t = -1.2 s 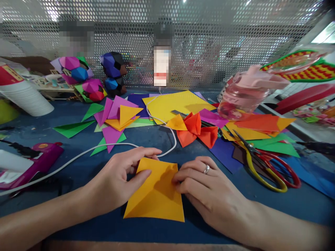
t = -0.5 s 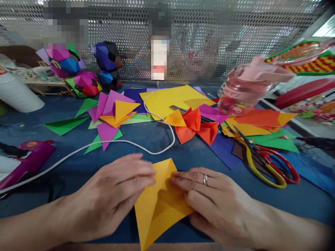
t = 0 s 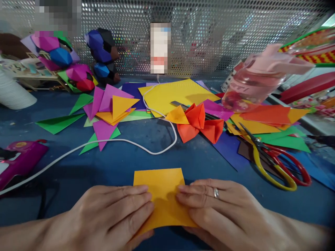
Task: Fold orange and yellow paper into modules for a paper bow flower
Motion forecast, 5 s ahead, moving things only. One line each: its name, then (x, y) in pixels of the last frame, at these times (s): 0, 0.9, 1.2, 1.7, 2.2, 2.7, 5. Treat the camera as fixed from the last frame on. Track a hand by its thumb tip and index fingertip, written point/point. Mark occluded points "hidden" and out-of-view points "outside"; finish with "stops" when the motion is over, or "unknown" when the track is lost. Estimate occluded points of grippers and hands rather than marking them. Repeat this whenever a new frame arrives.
yellow-orange paper square: (162, 199) (162, 190) (166, 192) (164, 192) (164, 191) (164, 190) (163, 188)
left hand: (147, 222)/(154, 210) (138, 183)/(152, 184) unknown
right hand: (194, 220)/(191, 222) (177, 181)/(178, 182) (180, 182)/(181, 184) (180, 179)/(180, 181) (183, 176)/(181, 181) (182, 171)/(179, 180) unknown

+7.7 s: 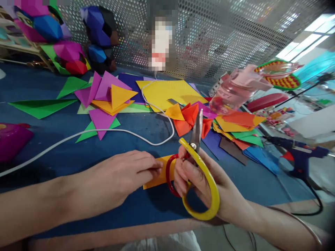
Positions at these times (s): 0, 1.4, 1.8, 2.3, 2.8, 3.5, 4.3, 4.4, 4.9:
yellow-orange paper square: (160, 173) (164, 171) (162, 171) (157, 171) (149, 177) (163, 170) stops
scissors with yellow and red handles: (193, 166) (209, 156) (198, 160) (182, 163) (164, 166) (207, 159) (252, 157) (256, 157) (237, 150)
left hand: (138, 173)/(159, 180) (148, 179)/(163, 175) (144, 166)/(160, 173) (142, 167)/(160, 149) (134, 164)/(162, 152) (139, 161)/(162, 158) (140, 161)/(164, 160) (141, 162)/(164, 158) (142, 155)/(159, 146)
right hand: (182, 161)/(179, 161) (196, 149)/(194, 151) (187, 151)/(186, 157) (171, 156)/(171, 164) (148, 163)/(150, 168) (194, 152)/(192, 154) unknown

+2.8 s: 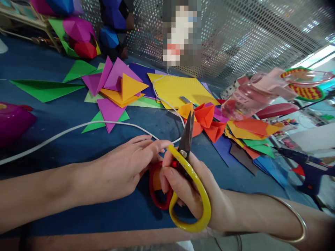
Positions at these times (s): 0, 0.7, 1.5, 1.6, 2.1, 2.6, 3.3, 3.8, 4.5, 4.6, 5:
yellow-orange paper square: (158, 178) (175, 173) (177, 173) (177, 173) (176, 173) (178, 188) (176, 183) (171, 164) (179, 162) (180, 163) (178, 177)
scissors with yellow and red handles: (181, 172) (223, 166) (266, 168) (270, 169) (247, 158) stops
left hand: (142, 163)/(174, 153) (149, 161)/(173, 160) (149, 161)/(175, 162) (150, 162)/(176, 160) (153, 154)/(172, 146) (165, 160)/(176, 146) (166, 159)/(171, 140) (162, 153)/(158, 140) (148, 164)/(171, 161) (152, 168)/(172, 165) (153, 200)/(164, 194)
right hand: (164, 166)/(165, 172) (209, 157)/(206, 159) unknown

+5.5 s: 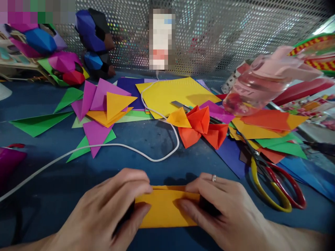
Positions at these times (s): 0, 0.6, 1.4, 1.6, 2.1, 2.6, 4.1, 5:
yellow-orange paper square: (166, 207) (168, 203) (167, 204) (167, 204) (165, 200) (165, 202) (177, 222) (162, 196)
scissors with yellow and red handles: (264, 165) (264, 165) (264, 165) (264, 165) (264, 165) (264, 165) (264, 165) (221, 176)
left hand: (139, 200)/(148, 192) (147, 231)/(169, 224) (147, 231)/(168, 226) (144, 228)/(168, 225) (159, 242)/(170, 222) outside/(169, 221) outside/(171, 234) (133, 192)/(160, 191)
right hand: (184, 198)/(186, 201) (182, 191)/(184, 194) (180, 192)/(185, 185) (180, 192)/(186, 185) (189, 226)/(173, 230) (190, 239)/(179, 239) outside/(196, 235) unknown

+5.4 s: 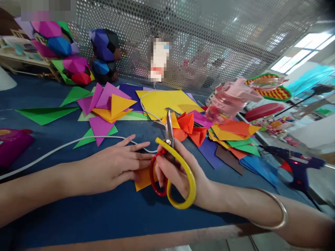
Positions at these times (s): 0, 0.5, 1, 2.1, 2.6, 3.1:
yellow-orange paper square: (148, 175) (154, 171) (154, 171) (139, 178) (141, 178) (154, 172)
scissors with yellow and red handles: (170, 160) (185, 150) (193, 150) (148, 168) (154, 168) (259, 164)
left hand: (137, 169)/(152, 169) (140, 171)/(158, 163) (140, 173)/(159, 162) (128, 170)/(138, 183) (129, 168)/(147, 175) (133, 167)/(159, 165)
right hand: (157, 163)/(163, 157) (174, 153)/(173, 147) (181, 149)/(179, 144) (130, 170)/(136, 166) (136, 171)/(143, 167) (243, 163)/(244, 157)

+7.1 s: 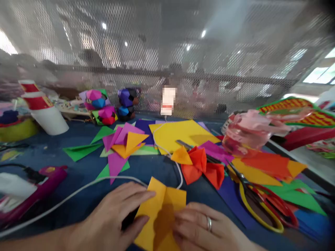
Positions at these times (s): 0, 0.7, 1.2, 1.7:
yellow-orange paper square: (161, 215) (167, 231) (169, 234) (165, 226)
left hand: (143, 210)/(155, 193) outside outside outside
right hand: (184, 246)/(174, 240) outside outside (172, 238)/(189, 250)

